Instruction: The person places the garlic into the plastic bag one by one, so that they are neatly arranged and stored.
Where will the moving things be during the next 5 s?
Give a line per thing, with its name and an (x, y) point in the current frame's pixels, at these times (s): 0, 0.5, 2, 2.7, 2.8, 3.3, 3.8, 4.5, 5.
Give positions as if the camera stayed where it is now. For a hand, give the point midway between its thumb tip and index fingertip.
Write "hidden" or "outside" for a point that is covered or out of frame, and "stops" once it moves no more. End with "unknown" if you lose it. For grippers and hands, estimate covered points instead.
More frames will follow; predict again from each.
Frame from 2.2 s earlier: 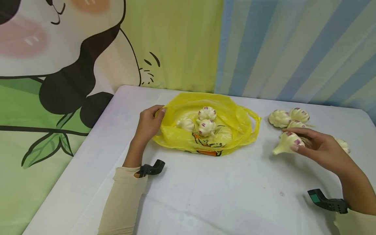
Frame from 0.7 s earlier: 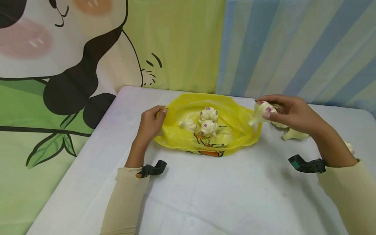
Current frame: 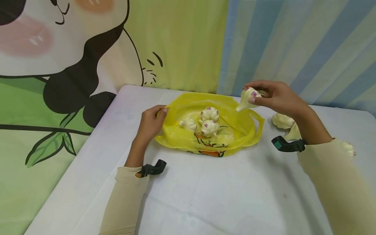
garlic bulb with purple marks: (249, 99) (228, 103) (226, 117) stops
right hand: (246, 93) (224, 98) (224, 105) (241, 101) (245, 102) (257, 110) (278, 119) (303, 122) (309, 123)

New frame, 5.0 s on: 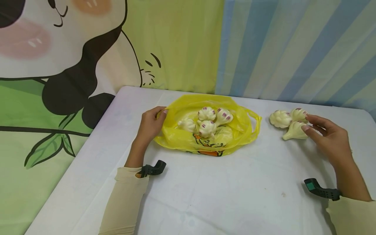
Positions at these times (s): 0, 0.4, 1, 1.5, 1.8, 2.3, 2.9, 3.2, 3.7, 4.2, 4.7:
garlic bulb with purple marks: (296, 131) (300, 127) (299, 129) (301, 127) (302, 127) (303, 125) (300, 120) (294, 116) (279, 113) (260, 106) (241, 103)
right hand: (306, 121) (302, 123) (298, 126) (301, 125) (302, 123) (303, 121) (298, 118) (293, 113) (277, 108) (256, 104) (237, 102)

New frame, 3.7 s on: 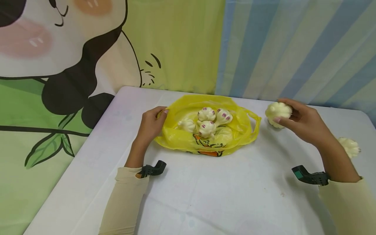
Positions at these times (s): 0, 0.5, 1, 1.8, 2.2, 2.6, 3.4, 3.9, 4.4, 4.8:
garlic bulb with purple marks: (278, 113) (259, 107) (241, 103) (213, 104) (204, 102) (196, 103) (188, 113) stops
right hand: (276, 109) (256, 105) (237, 103) (209, 104) (200, 102) (191, 103) (189, 111) (195, 102) (219, 95) (244, 94)

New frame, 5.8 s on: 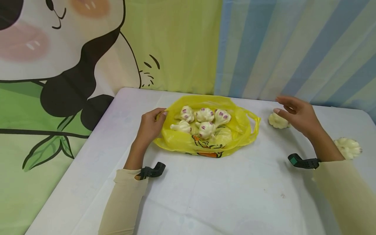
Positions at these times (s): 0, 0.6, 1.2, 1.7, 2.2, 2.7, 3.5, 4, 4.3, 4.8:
garlic bulb with purple marks: (278, 120) (278, 120) (278, 120) (277, 120) (278, 117) (276, 110) (263, 100) (254, 93) (246, 91) (231, 93)
right hand: (276, 104) (276, 108) (273, 112) (271, 114) (273, 111) (272, 104) (260, 93) (251, 86) (242, 84) (227, 86)

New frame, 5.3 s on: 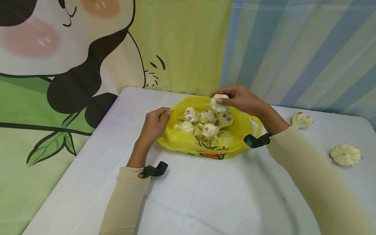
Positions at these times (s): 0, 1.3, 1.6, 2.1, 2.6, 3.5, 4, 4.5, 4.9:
garlic bulb with purple marks: (220, 103) (213, 107) (216, 114) stops
right hand: (213, 97) (206, 101) (209, 108) (208, 109) (223, 99) (255, 101) (289, 97) (302, 98) (310, 105)

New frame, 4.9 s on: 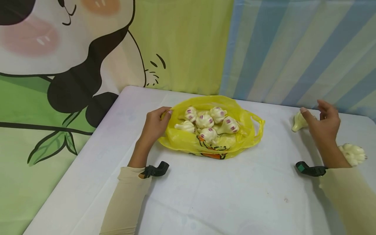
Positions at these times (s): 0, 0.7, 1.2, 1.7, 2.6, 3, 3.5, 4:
garlic bulb with purple marks: (300, 121) (303, 120) (303, 119) (302, 115) (285, 107) (274, 103) (261, 99) (238, 100)
right hand: (312, 104) (300, 113) (301, 112) (298, 108) (279, 101) (267, 98) (253, 94) (229, 97)

